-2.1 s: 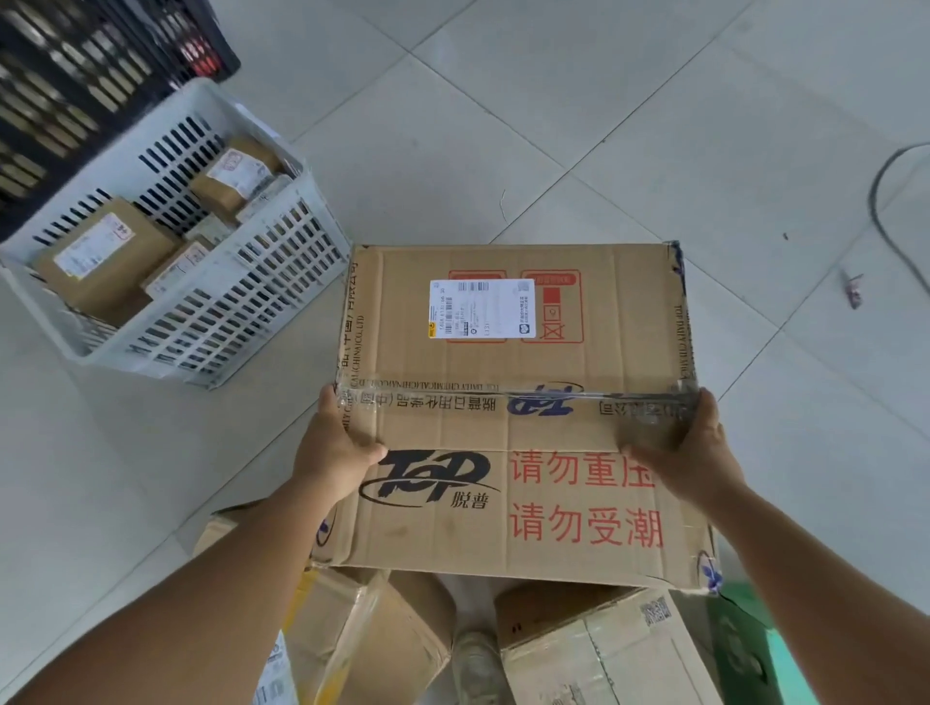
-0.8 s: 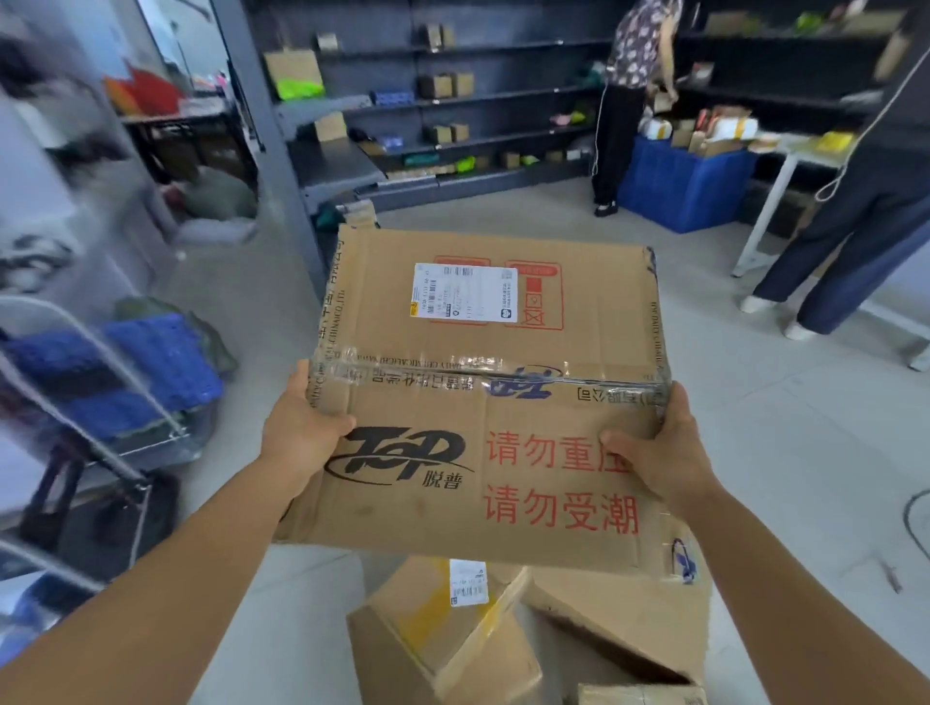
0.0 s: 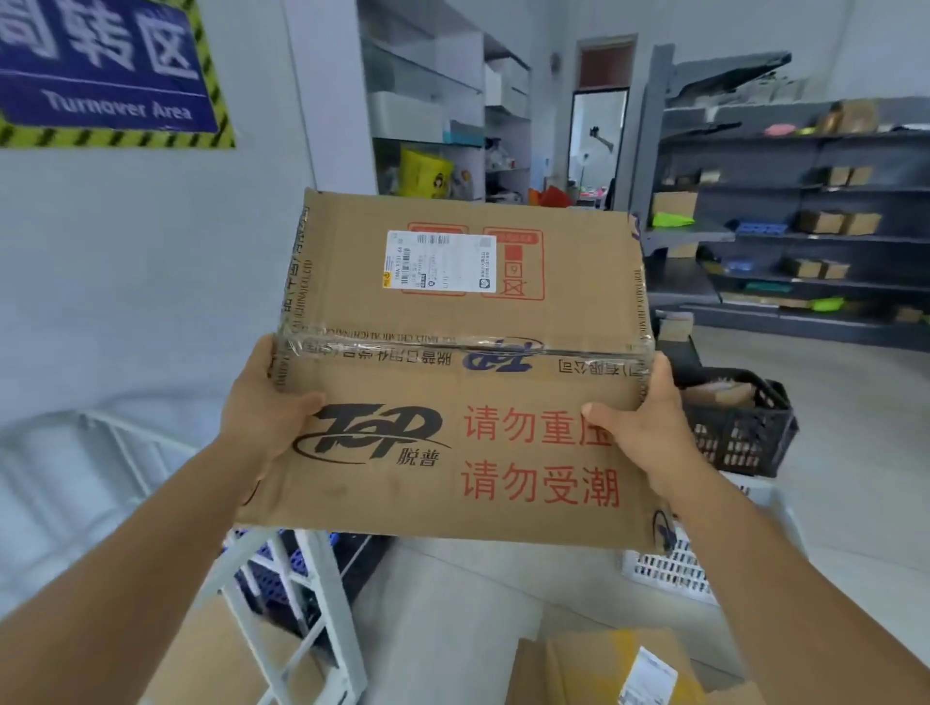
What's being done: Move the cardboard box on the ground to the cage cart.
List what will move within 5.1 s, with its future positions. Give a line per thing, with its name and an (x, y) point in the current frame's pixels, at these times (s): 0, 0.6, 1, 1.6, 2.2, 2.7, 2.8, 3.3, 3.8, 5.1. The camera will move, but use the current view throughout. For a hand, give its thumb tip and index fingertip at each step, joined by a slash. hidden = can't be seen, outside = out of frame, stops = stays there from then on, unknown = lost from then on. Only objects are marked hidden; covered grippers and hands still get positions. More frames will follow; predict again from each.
cardboard box with TOP logo and red Chinese text: (465, 363) outside hidden hidden outside outside outside outside outside outside
left hand: (321, 399)/(300, 346) outside unknown
right hand: (581, 403)/(637, 354) (129, 439)/(215, 348) outside outside outside outside outside outside outside outside

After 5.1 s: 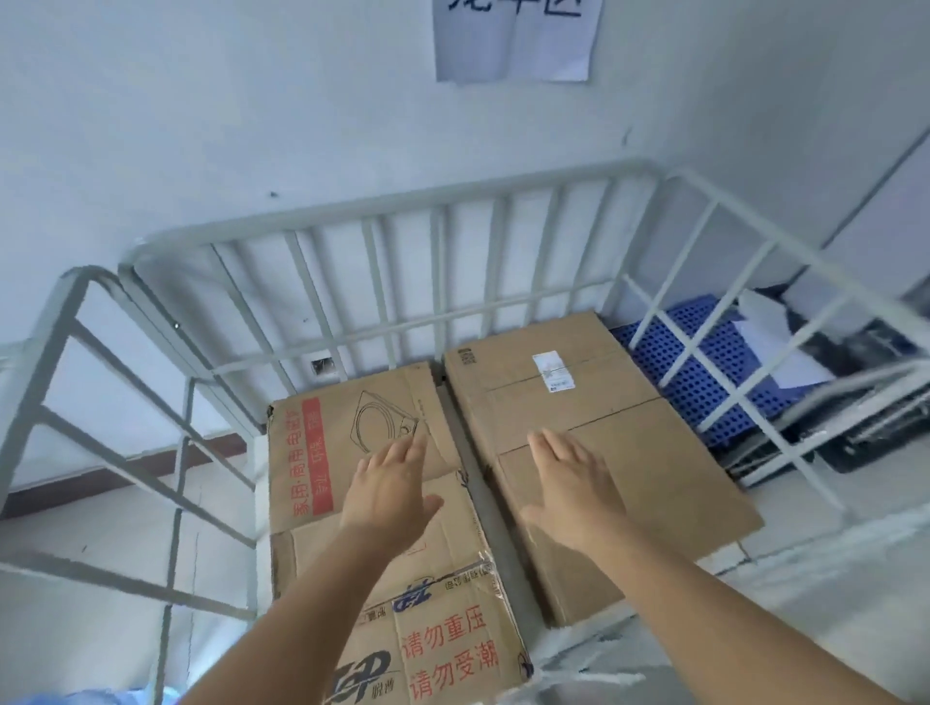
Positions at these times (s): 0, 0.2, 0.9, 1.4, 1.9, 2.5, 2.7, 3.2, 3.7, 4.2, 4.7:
left hand: (443, 486)/(424, 418) (518, 488)/(509, 408) outside unknown
right hand: (519, 497)/(530, 419) (595, 514)/(629, 429) outside unknown

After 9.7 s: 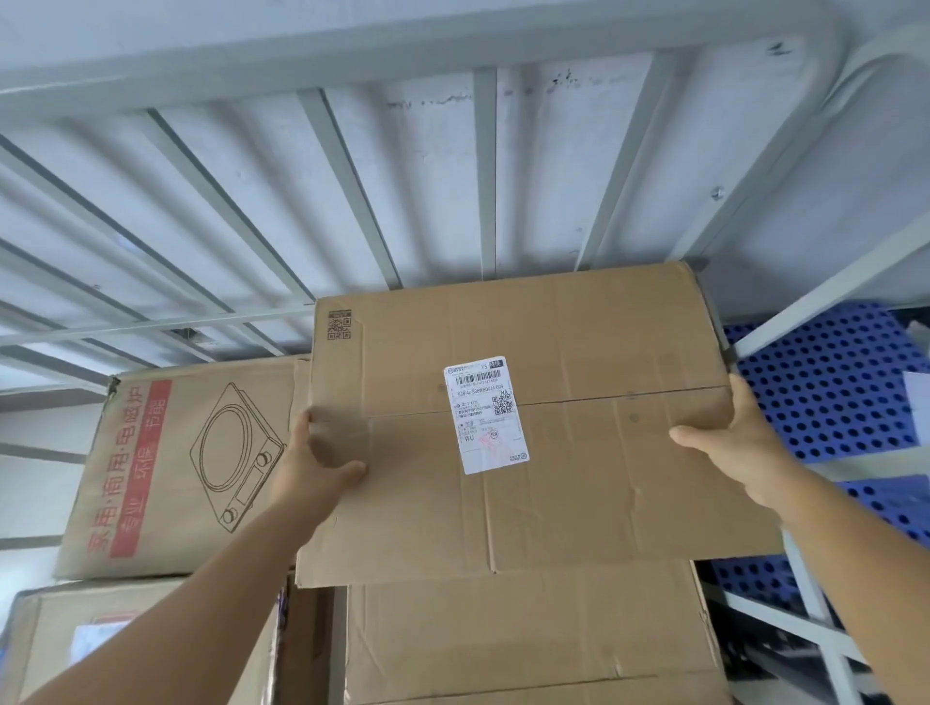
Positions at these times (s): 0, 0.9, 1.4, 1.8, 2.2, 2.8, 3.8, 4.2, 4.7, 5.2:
left hand: (362, 467)/(309, 408) (412, 507)/(376, 428) outside/(521, 643) unknown
right hand: (667, 431)/(731, 374) (627, 477)/(689, 398) outside unknown

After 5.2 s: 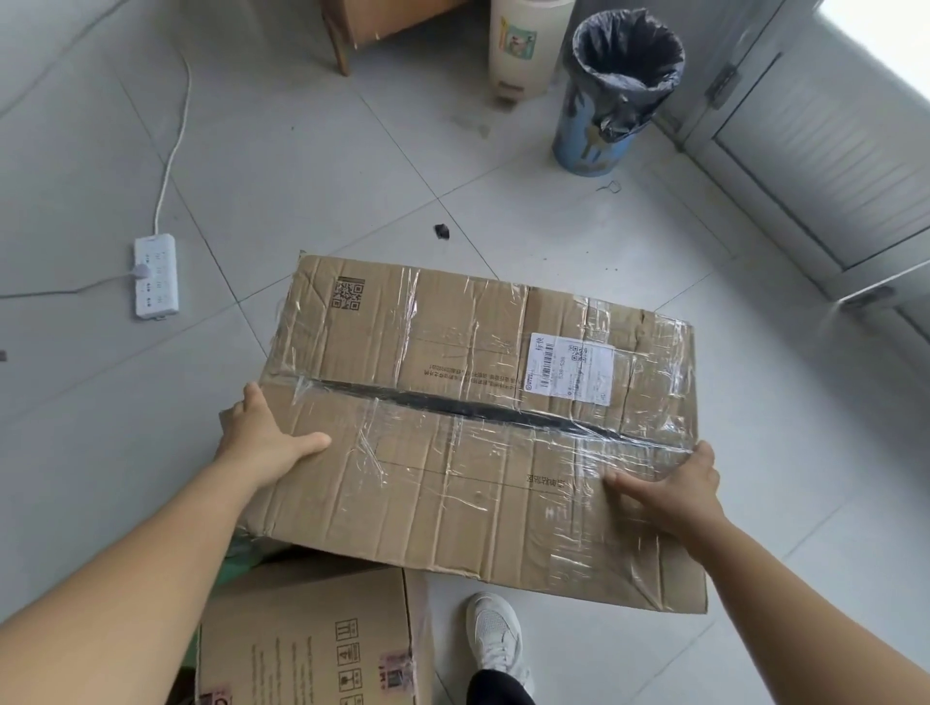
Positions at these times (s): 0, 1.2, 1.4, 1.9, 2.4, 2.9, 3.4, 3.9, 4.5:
crumpled SF cardboard box wrapped in clear tape: (482, 429) outside hidden hidden hidden hidden hidden hidden hidden
left hand: (329, 435)/(244, 376) outside unknown

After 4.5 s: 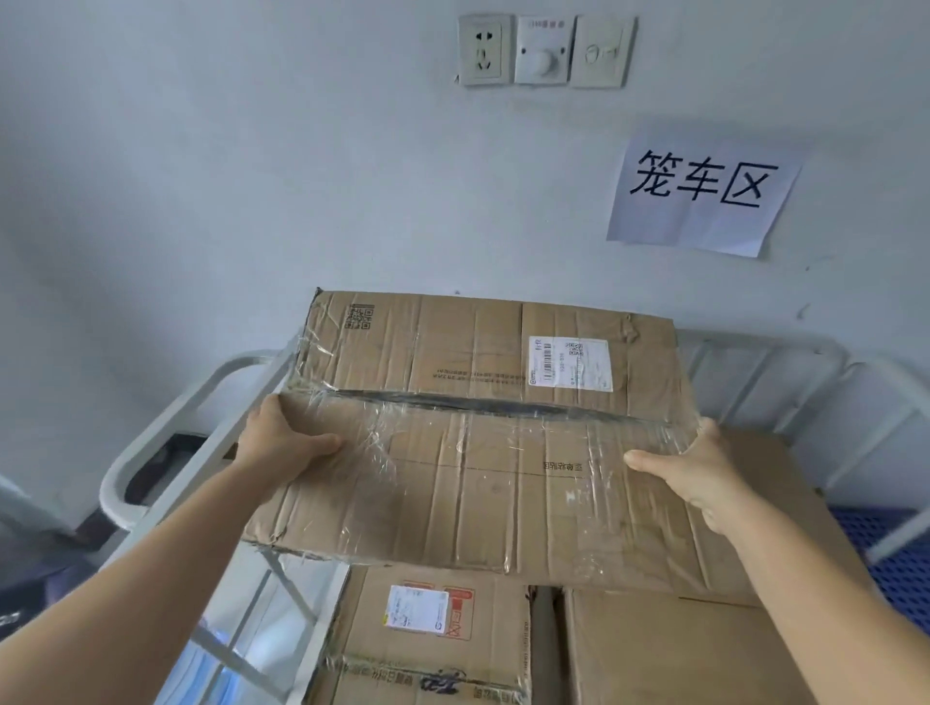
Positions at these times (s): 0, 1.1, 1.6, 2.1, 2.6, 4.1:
crumpled SF cardboard box wrapped in clear tape: (491, 433) (460, 441) (465, 463) (465, 463) (461, 443) (461, 443)
left hand: (344, 439)/(284, 402) (375, 447)/(345, 428) (383, 469)/(364, 449) (384, 472)/(359, 449) (402, 477)/(387, 437) outside
right hand: (622, 457)/(691, 423) (530, 460)/(569, 446) (531, 481)/(568, 467) (534, 484)/(580, 467) (495, 476)/(523, 435) outside

